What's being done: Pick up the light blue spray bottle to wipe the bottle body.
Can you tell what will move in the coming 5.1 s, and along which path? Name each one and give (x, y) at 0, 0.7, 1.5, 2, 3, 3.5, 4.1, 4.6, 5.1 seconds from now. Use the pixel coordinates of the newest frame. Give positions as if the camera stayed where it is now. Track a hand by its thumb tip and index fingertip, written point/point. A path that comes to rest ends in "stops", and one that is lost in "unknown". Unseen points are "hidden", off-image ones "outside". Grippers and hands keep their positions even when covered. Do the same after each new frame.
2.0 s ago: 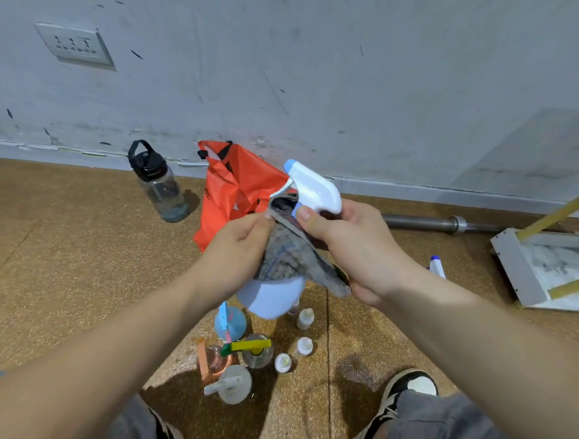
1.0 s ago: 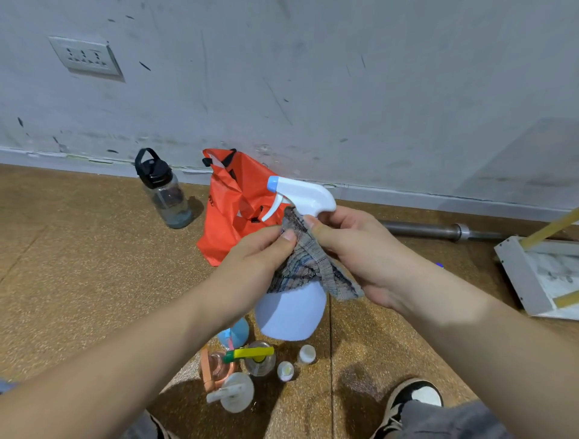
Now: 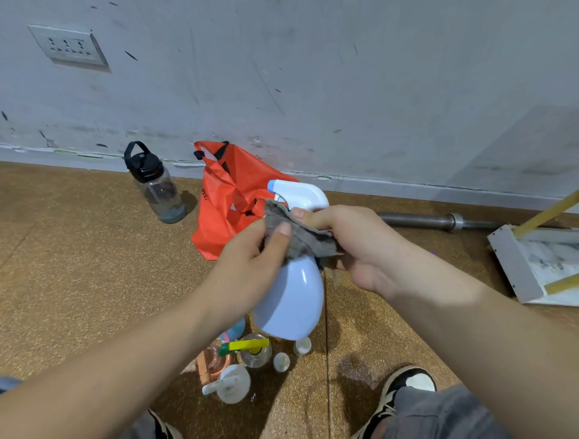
light blue spray bottle with white trigger head: (294, 276) (282, 296) (310, 258) (282, 275) (280, 200) (303, 248) (308, 245) (294, 263) (299, 251)
gray patterned cloth: (299, 237) (276, 241) (264, 219) (244, 212) (275, 263) (257, 233) (249, 205) (272, 229) (268, 229)
left hand: (292, 229)/(298, 239) (299, 247)/(290, 237) (264, 211)/(277, 207) (258, 204)/(233, 235) (280, 221)/(276, 244) (263, 222)/(257, 230) (268, 206)/(265, 232) (296, 229)/(297, 213) (244, 178)/(279, 194)
right hand: (284, 217)/(292, 218) (274, 229)/(286, 227) (301, 207)/(300, 218) (298, 231)/(290, 227) (292, 221)/(290, 230) (297, 219)/(303, 226) (315, 202)/(318, 214) (290, 206)/(302, 222) (312, 194)/(318, 204)

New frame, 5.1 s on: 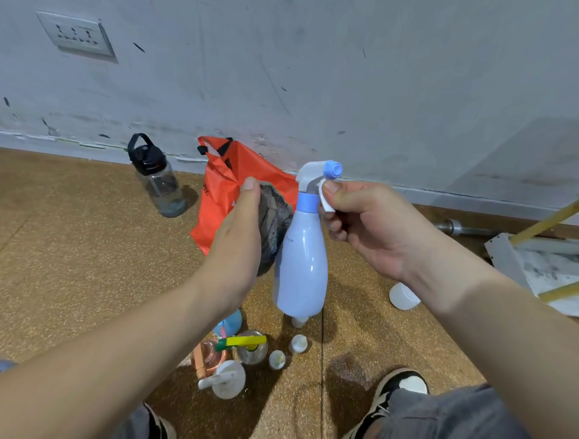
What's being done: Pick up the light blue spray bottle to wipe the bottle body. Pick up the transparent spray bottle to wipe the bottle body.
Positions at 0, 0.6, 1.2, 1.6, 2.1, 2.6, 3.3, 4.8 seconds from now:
light blue spray bottle with white trigger head: (304, 249) (320, 240) (298, 266) (305, 238) (366, 291) (413, 321) (417, 323) (417, 323)
gray patterned cloth: (273, 226) (299, 249) (291, 227) (260, 246) (340, 287) (374, 307) (360, 324) (207, 334)
left hand: (253, 174)/(285, 192) (293, 266)/(301, 249) (292, 211)/(296, 206) (250, 223)/(259, 235) (336, 276)/(345, 276) (368, 298)/(375, 299) (366, 315)/(360, 305) (200, 325)/(210, 324)
right hand: (319, 193)/(325, 204) (321, 199)/(322, 206) (317, 232)/(286, 218) (317, 228)/(304, 219) (378, 275)/(376, 273) (425, 314)/(427, 310) (402, 334)/(402, 344) (244, 355)/(253, 337)

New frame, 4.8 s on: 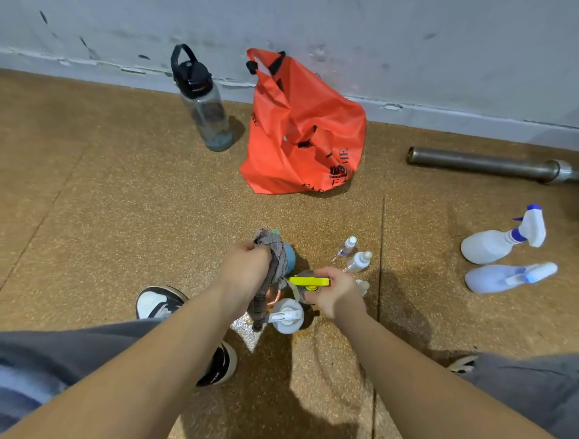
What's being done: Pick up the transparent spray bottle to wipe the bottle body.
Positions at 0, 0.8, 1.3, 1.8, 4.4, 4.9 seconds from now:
transparent spray bottle with yellow-green trigger: (306, 287) (336, 235) (490, 172) (451, 188) (501, 278) (481, 288)
gray patterned cloth: (271, 272) (257, 232) (337, 153) (387, 137) (471, 150) (325, 165)
left hand: (264, 261)/(273, 262) (247, 219)/(254, 216) (327, 109)/(360, 100) (394, 123)/(430, 112) (441, 151)/(484, 134) (315, 79)/(319, 128)
right hand: (303, 295)/(311, 278) (346, 222)/(361, 232) (560, 16)/(526, 98) (480, 67)/(459, 114) (426, 204)/(421, 204) (397, 184)/(433, 201)

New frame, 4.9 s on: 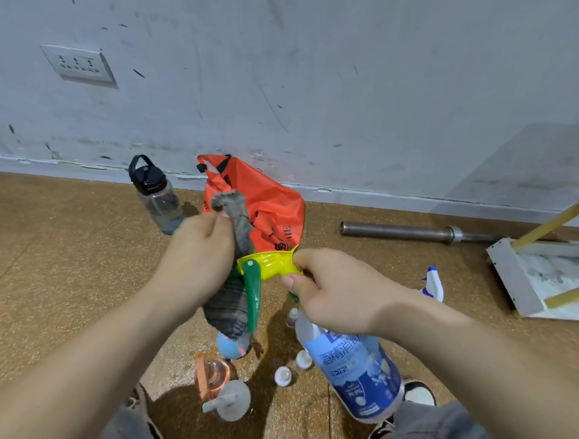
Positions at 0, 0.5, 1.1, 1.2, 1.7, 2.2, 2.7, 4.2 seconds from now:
transparent spray bottle with yellow-green trigger: (344, 353) (350, 330) (319, 317) (309, 318) (317, 299) (314, 311) (313, 302) (342, 351)
gray patterned cloth: (234, 267) (282, 272) (277, 268) (275, 251) (221, 219) (272, 234) (266, 251) (307, 257)
left hand: (223, 210)/(228, 242) (280, 242)/(296, 241) (276, 220)/(277, 231) (269, 206)/(267, 232) (185, 173)/(223, 198) (282, 242)/(293, 251) (253, 238)/(291, 246) (306, 263)/(311, 238)
right hand: (283, 279)/(307, 290) (293, 270)/(302, 274) (286, 253)/(309, 269) (286, 237)/(293, 264) (301, 221)/(303, 255) (307, 232)/(295, 248) (325, 223)/(301, 239) (298, 286)/(300, 287)

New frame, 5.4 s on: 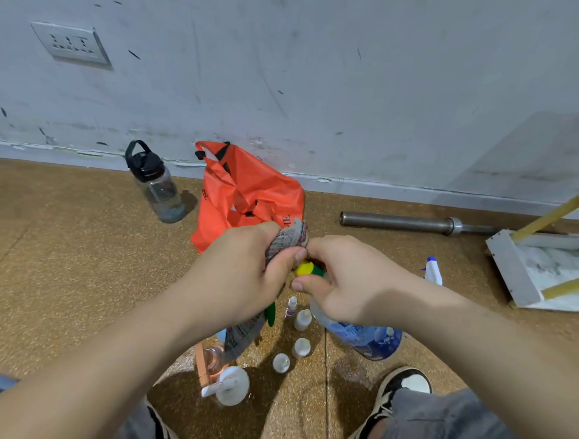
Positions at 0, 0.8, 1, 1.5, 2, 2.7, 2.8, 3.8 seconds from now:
transparent spray bottle with yellow-green trigger: (353, 330) (329, 266) (309, 308) (304, 330) (312, 296) (303, 282) (308, 275) (309, 196)
gray patterned cloth: (285, 243) (255, 228) (260, 214) (299, 218) (262, 219) (267, 254) (266, 250) (305, 252)
left hand: (297, 250)/(276, 265) (245, 174)/(267, 203) (253, 188)/(287, 212) (312, 229)/(325, 218) (265, 221)/(260, 244) (289, 192)/(292, 209) (283, 188)/(289, 205) (322, 247)/(317, 247)
right hand: (292, 281)/(311, 278) (323, 242)/(310, 233) (317, 239)/(297, 235) (296, 273)/(276, 257) (304, 245)/(290, 238) (300, 222)/(306, 246) (302, 209)/(306, 237) (298, 205)/(311, 244)

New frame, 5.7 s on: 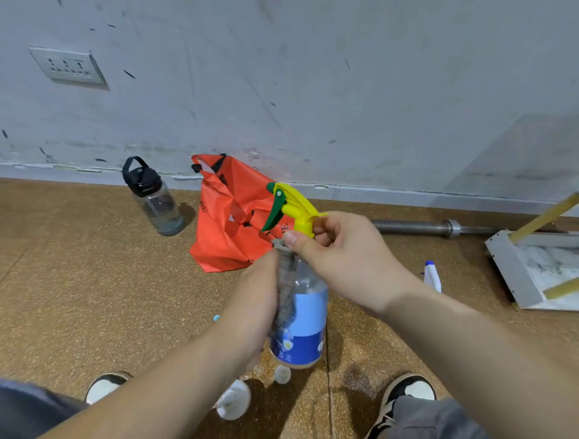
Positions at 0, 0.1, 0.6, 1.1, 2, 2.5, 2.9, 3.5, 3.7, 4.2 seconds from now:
transparent spray bottle with yellow-green trigger: (303, 294) (311, 303) (304, 257) (312, 272) (317, 182) (325, 206) (306, 234) (300, 242) stops
gray patterned cloth: (284, 290) (302, 276) (280, 306) (299, 257) (297, 246) (304, 250) (261, 287) (260, 298) (284, 316) (262, 230)
left hand: (274, 243)/(296, 254) (285, 246)/(302, 256) (279, 250)/(305, 271) (285, 249)/(294, 239) (312, 263)/(300, 216) (318, 267)/(298, 222) (250, 233)/(278, 257) (256, 229)/(278, 238) (260, 245)/(279, 262) (263, 232)/(276, 241)
right hand: (281, 233)/(308, 250) (284, 231)/(308, 248) (312, 200)/(329, 228) (301, 192)/(320, 233) (304, 190)/(316, 235) (319, 196)/(313, 230) (333, 181)/(328, 199) (316, 179)/(319, 222) (327, 186)/(321, 209) (310, 186)/(317, 225)

